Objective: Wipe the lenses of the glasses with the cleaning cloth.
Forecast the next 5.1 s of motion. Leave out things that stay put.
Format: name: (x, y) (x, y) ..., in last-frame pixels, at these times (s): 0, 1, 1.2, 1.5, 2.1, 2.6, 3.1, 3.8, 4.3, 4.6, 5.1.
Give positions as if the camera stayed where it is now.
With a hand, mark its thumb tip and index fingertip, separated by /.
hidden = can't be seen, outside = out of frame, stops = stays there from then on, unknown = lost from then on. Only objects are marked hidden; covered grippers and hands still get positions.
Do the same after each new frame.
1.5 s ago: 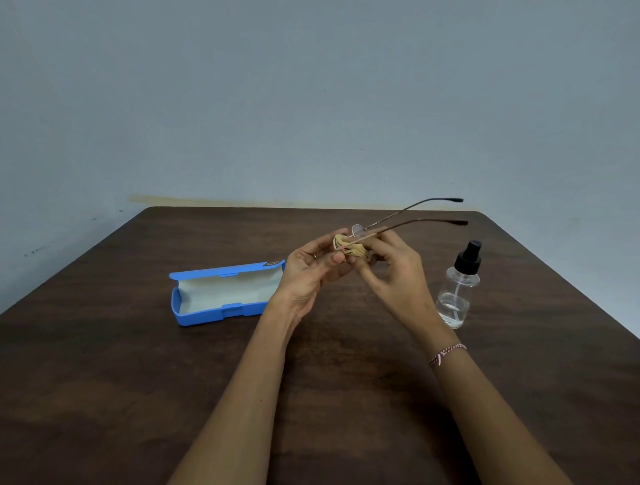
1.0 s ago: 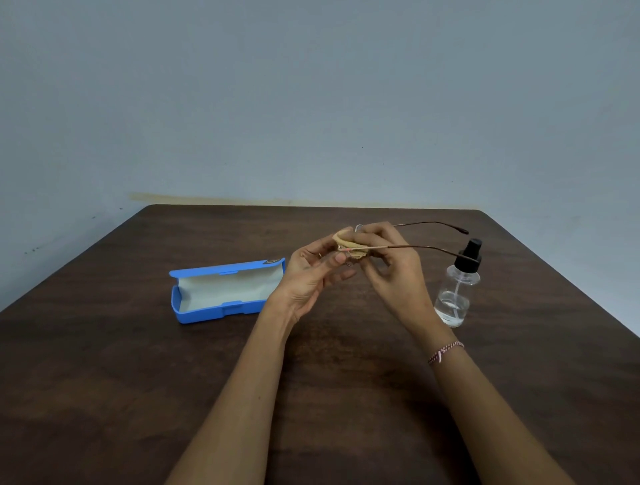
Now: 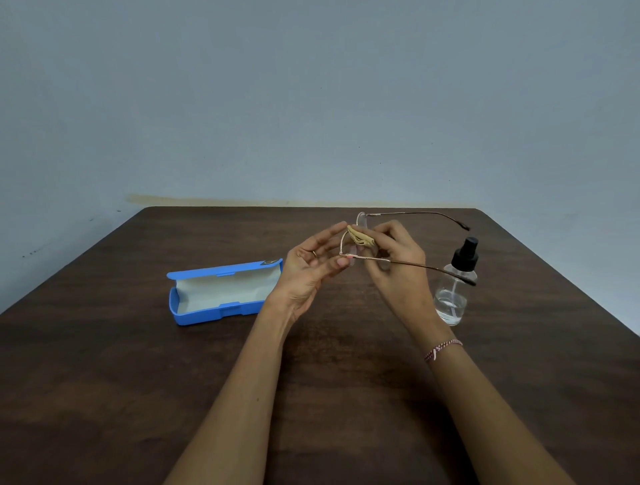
thin metal-framed glasses: (356, 234) (344, 230) (346, 230) (343, 230) (353, 232) (339, 224) (343, 228) (342, 231) (355, 235) (350, 235) (338, 228)
yellow cleaning cloth: (360, 237) (352, 254) (348, 249) (350, 253) (355, 240) (348, 252) (355, 246) (351, 248) (370, 232) (360, 241) (344, 252)
left hand: (349, 266)/(348, 229) (342, 250)/(340, 223) (345, 252)/(343, 224) (341, 250)/(338, 223) (350, 260)/(348, 228) (335, 249)/(332, 221) (332, 242)/(334, 221) (324, 239)/(331, 223) (343, 249)/(347, 230) (347, 252)/(346, 229) (330, 245)/(328, 222)
right hand: (361, 246)/(355, 223) (353, 256)/(340, 240) (352, 255)/(340, 234) (352, 257)/(338, 239) (358, 249)/(352, 226) (350, 256)/(338, 237) (359, 252)/(347, 232) (355, 254)/(343, 233) (371, 239)/(367, 218) (362, 247)/(357, 229) (347, 258)/(338, 242)

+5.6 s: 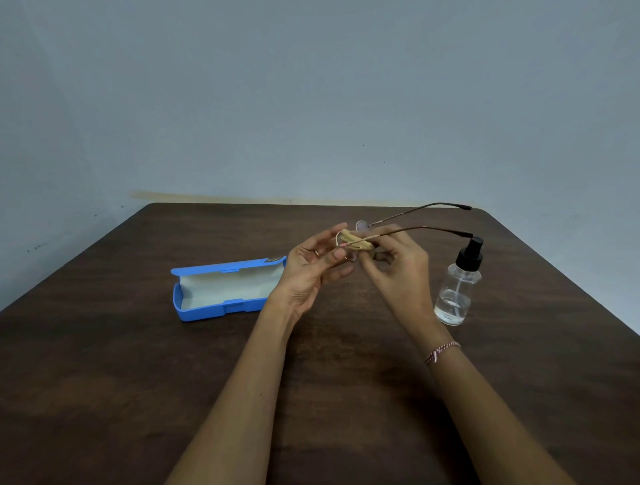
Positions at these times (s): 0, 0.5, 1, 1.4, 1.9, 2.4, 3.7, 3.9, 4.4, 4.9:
thin metal-framed glasses: (356, 235) (358, 236) (351, 229) (348, 229) (356, 239) (357, 237) (338, 225) (338, 227) (348, 229) (336, 233)
yellow cleaning cloth: (356, 241) (355, 243) (349, 247) (357, 249) (364, 243) (372, 240) (368, 240) (368, 240) (380, 237) (365, 246)
left hand: (349, 254)/(350, 228) (356, 262)/(356, 230) (355, 259)/(348, 225) (346, 250)/(346, 222) (352, 258)/(357, 230) (351, 256)/(358, 227) (316, 230)/(327, 216) (310, 229)/(329, 218) (318, 222)/(341, 226) (349, 245)/(356, 230)
right hand: (359, 249)/(355, 232) (361, 251)/(346, 231) (350, 255)/(340, 233) (358, 254)/(350, 235) (374, 251)/(360, 232) (388, 248)/(370, 228) (378, 249)/(367, 225) (368, 254)/(367, 227) (383, 244)/(378, 224) (366, 255)/(363, 231)

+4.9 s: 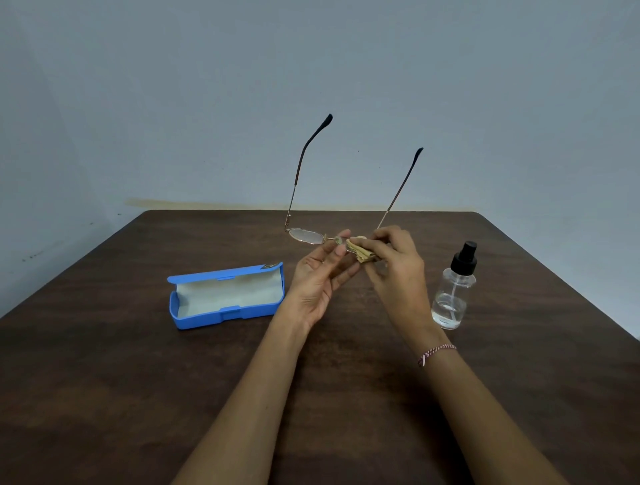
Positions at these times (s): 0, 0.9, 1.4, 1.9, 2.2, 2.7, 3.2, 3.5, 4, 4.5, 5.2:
thin metal-framed glasses: (332, 239) (334, 242) (323, 240) (331, 246) (331, 249) (341, 252) (343, 254) (341, 251) (338, 245) (336, 243) (316, 232)
yellow cleaning cloth: (361, 251) (368, 244) (349, 248) (349, 249) (345, 247) (357, 241) (359, 242) (359, 241) (355, 245) (353, 246) (345, 256)
left hand: (346, 251)/(352, 236) (345, 256)/(345, 234) (337, 253)/(337, 229) (342, 260)/(345, 234) (345, 266)/(349, 249) (346, 266)/(353, 244) (357, 265)/(355, 236) (354, 267)/(355, 234) (347, 261)/(353, 236) (346, 259)/(346, 236) (325, 244)/(330, 230)
right hand: (363, 260)/(358, 236) (376, 237)/(371, 240) (355, 256)/(351, 243) (361, 259)/(348, 241) (364, 257)/(346, 237) (379, 253)/(358, 232) (377, 253)/(360, 232) (366, 255)/(357, 235) (361, 254)/(354, 234) (362, 254)/(357, 237) (346, 263)/(341, 245)

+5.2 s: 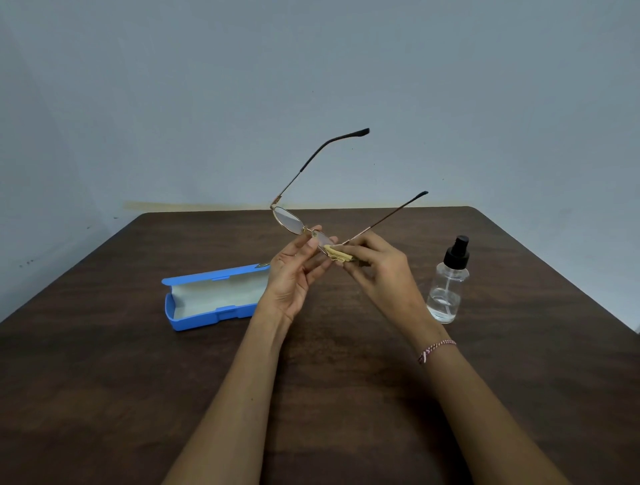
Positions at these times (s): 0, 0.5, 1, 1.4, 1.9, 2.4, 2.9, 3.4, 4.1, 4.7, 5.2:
thin metal-framed glasses: (309, 230) (320, 237) (327, 241) (331, 242) (330, 243) (320, 238) (322, 240) (347, 246) (360, 252) (357, 249) (355, 240)
yellow cleaning cloth: (338, 254) (345, 249) (348, 253) (354, 254) (352, 251) (349, 245) (352, 244) (371, 235) (382, 238) (391, 216) (348, 220)
left hand: (318, 242)/(323, 228) (329, 247)/(332, 230) (335, 253)/(336, 232) (339, 255)/(339, 232) (339, 252)/(337, 233) (330, 243)/(330, 229) (333, 241)/(342, 235) (308, 220)/(334, 216) (323, 239)/(346, 216) stops
right hand: (340, 261)/(334, 242) (353, 257)/(344, 238) (348, 260)/(342, 247) (350, 257)/(350, 249) (350, 255)/(348, 246) (346, 256)/(346, 235) (354, 251)/(351, 232) (379, 230)/(370, 223) (389, 229)/(376, 227) (395, 219)/(391, 202) (352, 231)/(349, 206)

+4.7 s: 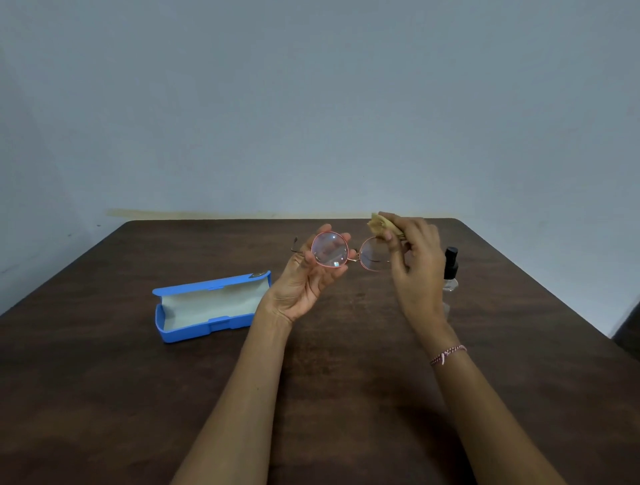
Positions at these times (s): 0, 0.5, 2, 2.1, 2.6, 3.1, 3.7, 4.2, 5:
thin metal-framed glasses: (353, 259) (351, 250) (345, 242) (344, 242) (349, 251) (349, 252) (357, 252) (360, 253) (353, 247)
yellow cleaning cloth: (384, 227) (344, 230) (332, 244) (333, 246) (335, 243) (333, 245) (353, 236) (358, 236) (346, 254)
left hand: (322, 252)/(338, 228) (324, 250)/(341, 230) (330, 242)/(337, 218) (329, 242)/(335, 218) (335, 248)/(344, 225) (344, 253)/(351, 230) (352, 262)/(357, 236) (355, 263)/(357, 234) (333, 245)/(338, 220)
right hand: (389, 230)/(384, 214) (347, 241)/(345, 218) (343, 254)/(332, 228) (337, 256)/(333, 226) (343, 254)/(337, 234) (344, 254)/(335, 234) (366, 244)/(353, 225) (365, 247)/(357, 224) (347, 258)/(339, 246)

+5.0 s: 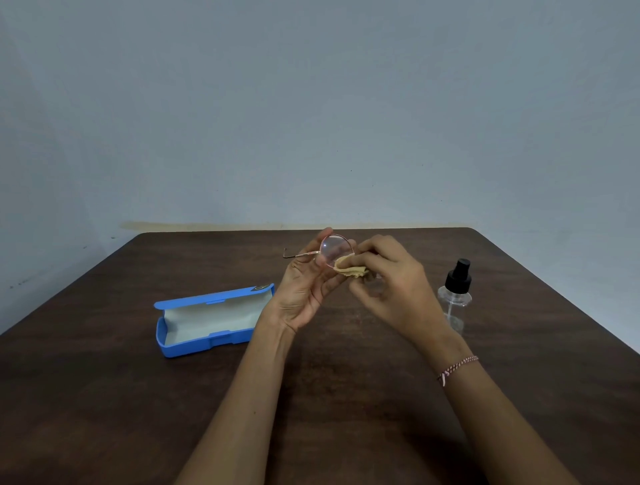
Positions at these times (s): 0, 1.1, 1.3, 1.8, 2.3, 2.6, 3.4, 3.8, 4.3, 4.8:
thin metal-framed glasses: (356, 260) (349, 253) (351, 256) (354, 260) (361, 264) (354, 255) (342, 249) (349, 260) (354, 260) (350, 255)
yellow cleaning cloth: (350, 267) (344, 267) (342, 270) (346, 266) (348, 250) (342, 262) (337, 264) (360, 245) (351, 257) (339, 269)
left hand: (334, 259)/(341, 232) (327, 250)/(333, 224) (330, 251)/(338, 227) (330, 254)/(339, 231) (341, 262)/(348, 235) (329, 249)/(335, 223) (312, 246)/(319, 219) (323, 256)/(332, 228) (331, 256)/(339, 231) (322, 250)/(329, 223)
right hand: (351, 272)/(342, 259) (350, 275)/(341, 263) (347, 280)/(340, 267) (351, 277)/(345, 258) (359, 263)/(348, 242) (351, 271)/(341, 255) (347, 273)/(336, 259) (369, 252)/(363, 232) (355, 265)/(351, 245) (347, 273)/(336, 257)

